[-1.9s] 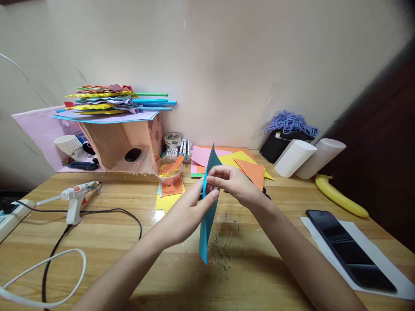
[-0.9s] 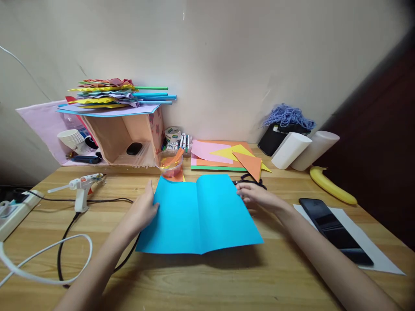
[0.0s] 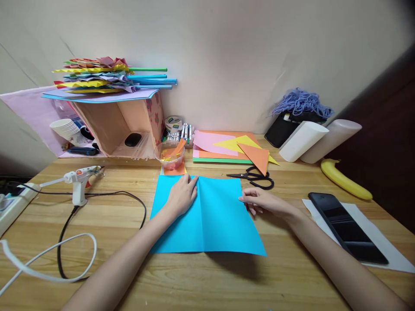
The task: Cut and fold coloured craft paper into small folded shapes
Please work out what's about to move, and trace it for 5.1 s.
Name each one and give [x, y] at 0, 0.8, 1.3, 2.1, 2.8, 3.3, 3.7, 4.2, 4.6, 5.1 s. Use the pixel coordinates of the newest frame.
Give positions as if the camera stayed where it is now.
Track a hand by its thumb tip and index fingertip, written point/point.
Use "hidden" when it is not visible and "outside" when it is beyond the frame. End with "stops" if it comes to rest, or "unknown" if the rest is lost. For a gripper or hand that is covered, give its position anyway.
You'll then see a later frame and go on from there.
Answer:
blue craft paper half-sheet: [227, 213] [227, 213] [229, 206] [230, 209] [236, 201] [240, 202] [240, 203] [256, 211] [243, 205] [216, 219]
blue craft paper half-sheet: [177, 214] [177, 215] [180, 214] [181, 214] [190, 212] [191, 214] [191, 215] [192, 216] [185, 216] [185, 216]
left hand: [197, 186]/[198, 177] [196, 187]/[198, 177] [202, 200]/[199, 180] [201, 198]/[198, 179] [209, 210]/[208, 187] unknown
right hand: [239, 199]/[249, 204] [240, 200]/[246, 204] [241, 184]/[250, 193] [243, 199]/[254, 204] [247, 190]/[257, 196] [256, 198]/[262, 206] [261, 214]/[274, 219] [277, 228]/[281, 232] [263, 211]/[258, 206] [235, 197]/[228, 195]

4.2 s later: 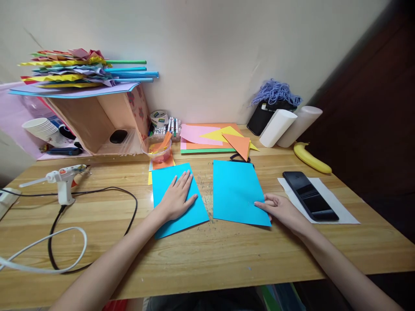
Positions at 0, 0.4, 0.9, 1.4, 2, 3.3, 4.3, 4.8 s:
blue craft paper half-sheet: [238, 192] [226, 187] [203, 202] [207, 201] [213, 182] [198, 191] [198, 195] [199, 196]
left hand: [197, 196]/[194, 175] [180, 174]/[181, 168] [187, 189]/[187, 176] [188, 184]/[187, 174] [191, 184]/[188, 188] [189, 179]/[183, 188] stops
right hand: [254, 203]/[258, 207] [242, 190]/[238, 187] [218, 180]/[213, 181] [223, 179]/[219, 173] [231, 172]/[230, 169] [213, 207]/[197, 197] [208, 213]/[193, 204] [208, 215]/[193, 205]

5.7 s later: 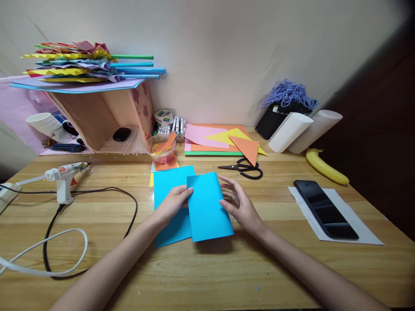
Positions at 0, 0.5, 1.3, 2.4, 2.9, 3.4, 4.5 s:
blue craft paper half-sheet: [209, 206] [209, 214] [213, 216] [206, 209] [206, 197] [206, 192] [202, 184]
left hand: [197, 189]/[193, 197] [201, 193]/[192, 202] [204, 195]/[197, 205] [201, 192]/[200, 197] [199, 188]/[196, 197] [202, 193]/[202, 200] [202, 192]/[196, 191]
right hand: [221, 199]/[221, 179] [218, 190]/[217, 195] [221, 188]/[221, 194] [214, 201]/[212, 199] [216, 194]/[218, 200] [215, 196]/[215, 201] [213, 207]/[208, 199]

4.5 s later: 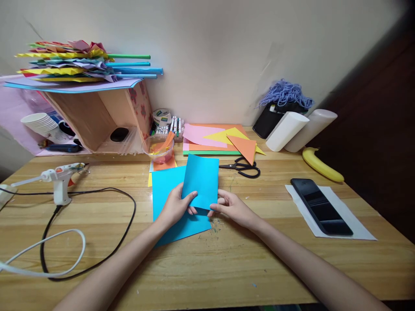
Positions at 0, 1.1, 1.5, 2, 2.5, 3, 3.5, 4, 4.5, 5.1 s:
blue craft paper half-sheet: [200, 183] [210, 177] [205, 178] [212, 179] [213, 178] [208, 178] [213, 184] [210, 184] [214, 179] [209, 181]
left hand: [200, 191]/[195, 190] [212, 201]/[207, 214] [206, 198]/[202, 214] [210, 202]/[206, 215] [210, 201]/[206, 216] [205, 201]/[198, 216] [207, 201]/[204, 208] [201, 201]/[197, 210] [188, 190]/[183, 192] [199, 194]/[194, 199]
right hand: [211, 206]/[206, 198] [208, 196]/[209, 212] [227, 179]/[226, 192] [207, 206]/[207, 210] [214, 196]/[216, 201] [245, 170]/[242, 175] [223, 188]/[225, 192] [212, 207]/[218, 215] [218, 195]/[222, 208] [220, 191]/[221, 200]

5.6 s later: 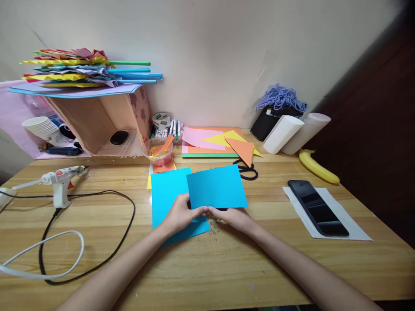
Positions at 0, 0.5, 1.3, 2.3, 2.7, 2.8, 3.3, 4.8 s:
blue craft paper half-sheet: [217, 187] [218, 191] [205, 179] [231, 168] stops
blue craft paper half-sheet: [176, 206] [176, 206] [176, 206] [178, 208] [183, 207] [187, 204] [200, 181] [199, 198]
left hand: [210, 207]/[205, 209] [209, 207]/[204, 210] [197, 196]/[191, 198] [173, 183]/[169, 171] [175, 184]/[171, 180] [177, 182]/[174, 177] [179, 178]/[176, 174] [194, 189]/[201, 187]

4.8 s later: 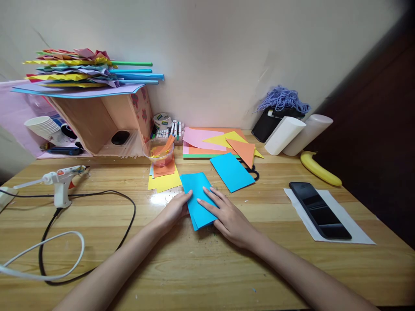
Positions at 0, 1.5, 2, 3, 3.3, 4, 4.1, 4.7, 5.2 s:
blue craft paper half-sheet: [200, 200] [205, 212] [205, 213] [204, 208] [197, 200] [193, 195] [194, 194] [196, 188] [197, 187]
left hand: [195, 190]/[202, 189] [201, 198]/[206, 194] [201, 198]/[205, 193] [196, 194]/[198, 197] [189, 187]/[190, 193] [185, 184]/[186, 191] [188, 185]/[188, 190] [189, 186]/[190, 189] [188, 187]/[189, 187]
right hand: [216, 217]/[199, 200] [218, 201]/[212, 194] [217, 200]/[210, 194] [215, 197]/[215, 197] [209, 180]/[214, 189] [203, 188]/[209, 194] [204, 186]/[209, 193] [203, 187]/[208, 196] [202, 192]/[206, 200]

